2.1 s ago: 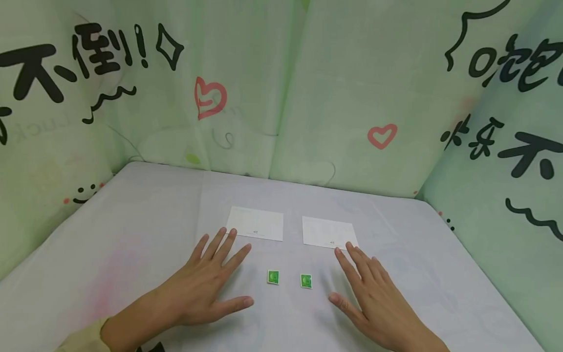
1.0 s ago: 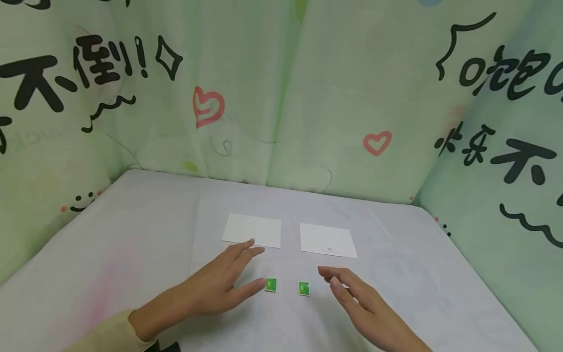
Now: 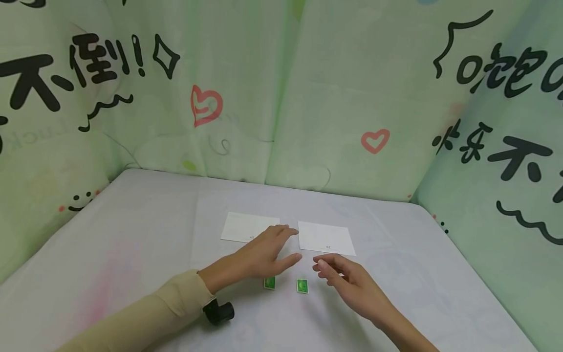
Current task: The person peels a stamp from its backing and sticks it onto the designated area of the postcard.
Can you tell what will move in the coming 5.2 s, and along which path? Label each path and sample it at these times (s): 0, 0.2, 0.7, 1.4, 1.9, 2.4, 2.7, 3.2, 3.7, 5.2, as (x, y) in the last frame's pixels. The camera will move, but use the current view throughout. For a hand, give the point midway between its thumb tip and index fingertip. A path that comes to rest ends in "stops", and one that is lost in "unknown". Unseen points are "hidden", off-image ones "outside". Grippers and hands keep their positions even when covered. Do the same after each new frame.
left hand: (306, 243) (307, 240) (312, 234) (311, 239) (310, 242) (312, 241) (310, 243) (304, 251) (300, 262) (304, 275)
right hand: (323, 260) (319, 260) (314, 264) (312, 280) (313, 282) (314, 281) (315, 281) (317, 284) (315, 282) (310, 283)

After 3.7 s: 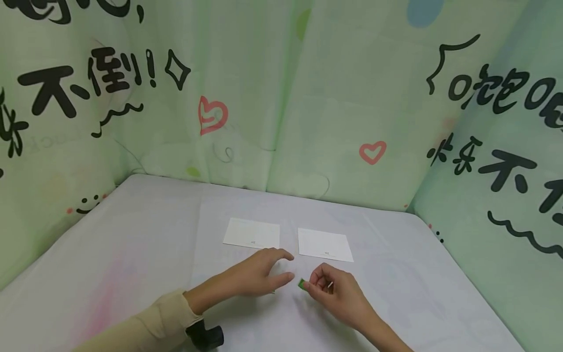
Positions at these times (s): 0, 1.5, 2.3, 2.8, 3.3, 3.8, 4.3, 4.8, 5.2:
green postage stamp: (304, 285) (299, 279) (297, 275) (297, 283) (297, 291) (286, 285) (279, 279) (288, 289) (294, 295)
small white backing paper: hidden hidden (298, 276) (297, 283) (299, 291) (302, 299) (306, 306) stops
left hand: (300, 265) (305, 277) (298, 279) (299, 286) (298, 292) (284, 287) (277, 283) (286, 292) (292, 298)
right hand: (315, 284) (311, 283) (310, 283) (308, 288) (313, 291) (326, 287) (326, 286) (315, 296) (308, 301)

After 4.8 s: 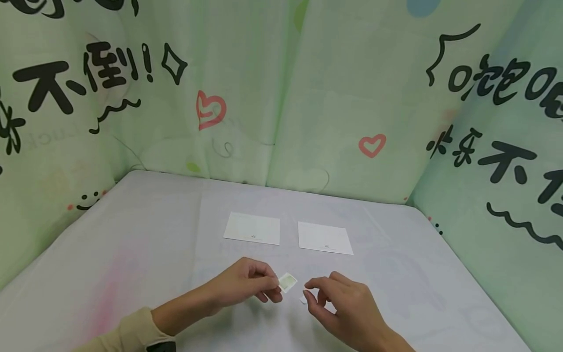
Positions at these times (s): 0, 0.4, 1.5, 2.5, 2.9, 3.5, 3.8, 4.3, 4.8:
green postage stamp: (288, 283) (294, 289) (318, 275) (339, 255) (343, 250) (347, 244) (347, 241) (347, 238) (348, 236)
left hand: (287, 285) (292, 291) (296, 287) (299, 257) (301, 249) (308, 240) (310, 235) stops
right hand: (315, 289) (308, 295) (332, 279) (350, 257) (354, 253) (357, 247) (358, 243) (357, 241) (357, 238)

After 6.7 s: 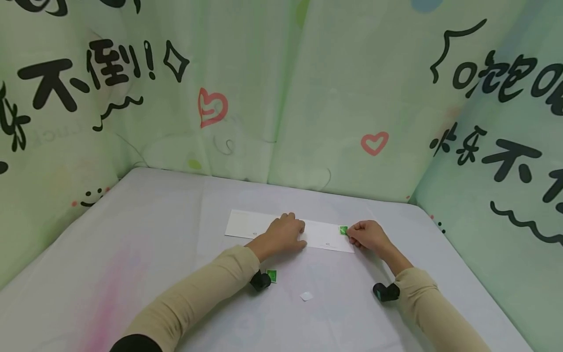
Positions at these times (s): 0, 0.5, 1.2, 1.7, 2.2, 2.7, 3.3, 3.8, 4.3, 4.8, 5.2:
right hand: (355, 234) (355, 234) (353, 231) (350, 234) (344, 233) (342, 234) stops

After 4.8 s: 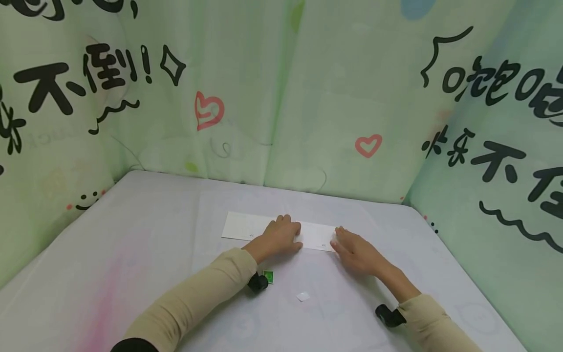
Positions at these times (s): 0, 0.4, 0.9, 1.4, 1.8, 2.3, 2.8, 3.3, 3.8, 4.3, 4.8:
left hand: (306, 239) (306, 239) (307, 230) (291, 230) (272, 228) (253, 225) (240, 226) (236, 228) stops
right hand: (341, 233) (354, 221) (352, 222) (340, 226) (323, 229) (303, 232) (285, 245) (280, 260) (281, 268) stops

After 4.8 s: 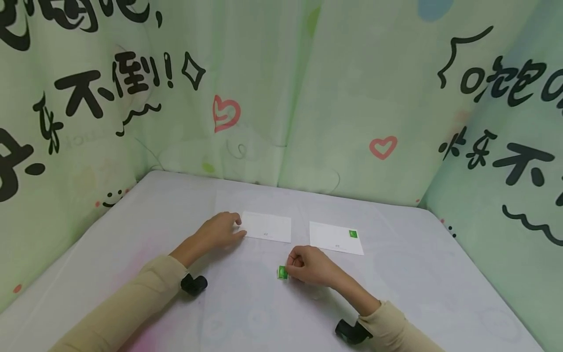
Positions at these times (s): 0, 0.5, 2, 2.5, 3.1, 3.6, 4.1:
green postage stamp: (282, 273) (289, 265) (295, 264) (295, 266) (297, 259) (295, 261) (293, 265)
left hand: (251, 228) (263, 238) (300, 262) (300, 264) (299, 262) (300, 266) (295, 270)
right hand: (297, 267) (303, 262) (310, 267) stops

